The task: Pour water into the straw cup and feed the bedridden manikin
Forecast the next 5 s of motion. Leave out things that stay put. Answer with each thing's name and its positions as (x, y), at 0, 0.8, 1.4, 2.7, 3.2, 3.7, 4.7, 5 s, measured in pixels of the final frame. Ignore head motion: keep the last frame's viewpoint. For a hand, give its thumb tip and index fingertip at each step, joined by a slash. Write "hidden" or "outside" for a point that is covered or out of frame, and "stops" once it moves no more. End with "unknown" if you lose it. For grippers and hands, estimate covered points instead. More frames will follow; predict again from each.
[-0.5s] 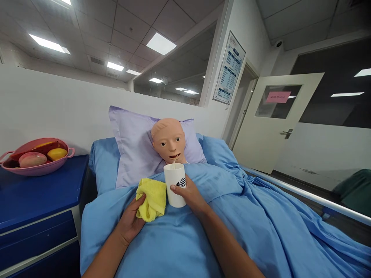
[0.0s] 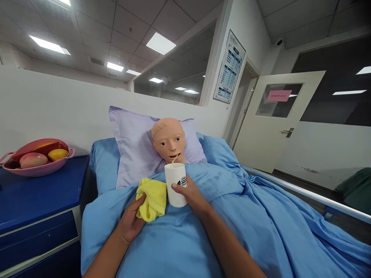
white cup with straw: (176, 185) (177, 183) (185, 180) (196, 175) (196, 175) (195, 176) (193, 176) (190, 178)
yellow cloth: (152, 198) (152, 198) (157, 198) (178, 165) (179, 158) (177, 165) (160, 169) (161, 177)
left hand: (148, 193)/(153, 186) (147, 193)/(153, 186) (155, 189)/(157, 185) (178, 173)/(185, 167) (183, 166)/(189, 159) (177, 173)/(185, 167) (149, 171)/(160, 163) (154, 172)/(157, 168)
right hand: (171, 184)/(171, 176) (173, 181)/(173, 175) (176, 180)/(183, 169) (192, 169)/(196, 166) (191, 169)/(196, 165) (190, 170)/(195, 166) (187, 171)/(192, 169) (182, 174)/(188, 170)

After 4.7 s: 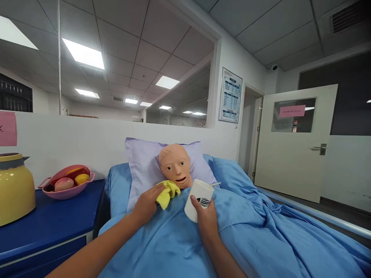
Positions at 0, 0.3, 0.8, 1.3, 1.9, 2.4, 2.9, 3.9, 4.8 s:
white cup with straw: (199, 201) (195, 203) (185, 208) (182, 211) (181, 212) (182, 211) (184, 211) (186, 207) (183, 211)
yellow cloth: (168, 193) (168, 201) (161, 208) (152, 209) (158, 215) stops
left hand: (158, 195)/(167, 187) (161, 196)/(164, 192) (154, 205)/(162, 203) (147, 209)/(151, 200) (152, 209)/(160, 205) stops
right hand: (192, 195)/(199, 194) (187, 198)/(194, 195) (178, 205)/(183, 198) (175, 208)/(179, 201) (174, 208)/(178, 201) (176, 207)/(178, 201) (178, 205)/(180, 200) (182, 201)/(182, 195) (177, 205)/(179, 202)

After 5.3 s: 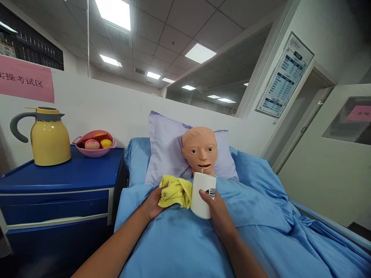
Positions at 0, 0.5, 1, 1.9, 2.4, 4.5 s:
white cup with straw: (203, 195) (206, 194) (204, 195) (204, 195) (204, 195) (216, 191)
right hand: (200, 189)/(198, 186) (202, 188)/(201, 184) (200, 189)/(199, 186) (200, 188)/(199, 186) (200, 188)/(198, 186) (214, 184)/(216, 182)

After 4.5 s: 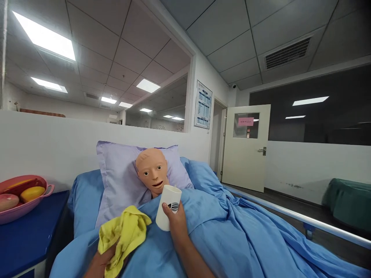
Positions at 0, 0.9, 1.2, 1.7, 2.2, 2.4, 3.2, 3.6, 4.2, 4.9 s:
white cup with straw: (169, 208) (174, 207) (175, 205) (174, 205) (174, 206) (174, 206) (173, 206) (172, 205) (165, 210) (157, 218)
yellow cloth: hidden (157, 179) (159, 189) (158, 188) (159, 187) (158, 193) (158, 187) (144, 197) (124, 235) hidden
right hand: (164, 202)/(169, 198) (171, 198)/(174, 194) (174, 197)/(176, 196) (171, 198)/(173, 194) unknown

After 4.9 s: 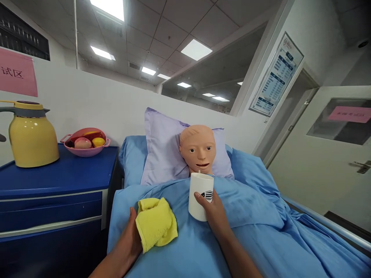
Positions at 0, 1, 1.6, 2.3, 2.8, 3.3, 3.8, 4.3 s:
white cup with straw: (201, 196) (203, 196) (203, 196) (202, 195) (206, 195) (225, 194) (223, 195) (221, 194)
yellow cloth: hidden (156, 225) (154, 225) (154, 228) (176, 207) (216, 165) (202, 178) (204, 173)
right hand: (195, 191)/(197, 187) (197, 189)/(199, 188) (197, 189)/(198, 187) (198, 189)/(198, 186) (201, 191)/(205, 184) (219, 186)/(225, 183) (217, 186)/(222, 184) (216, 186)/(220, 185)

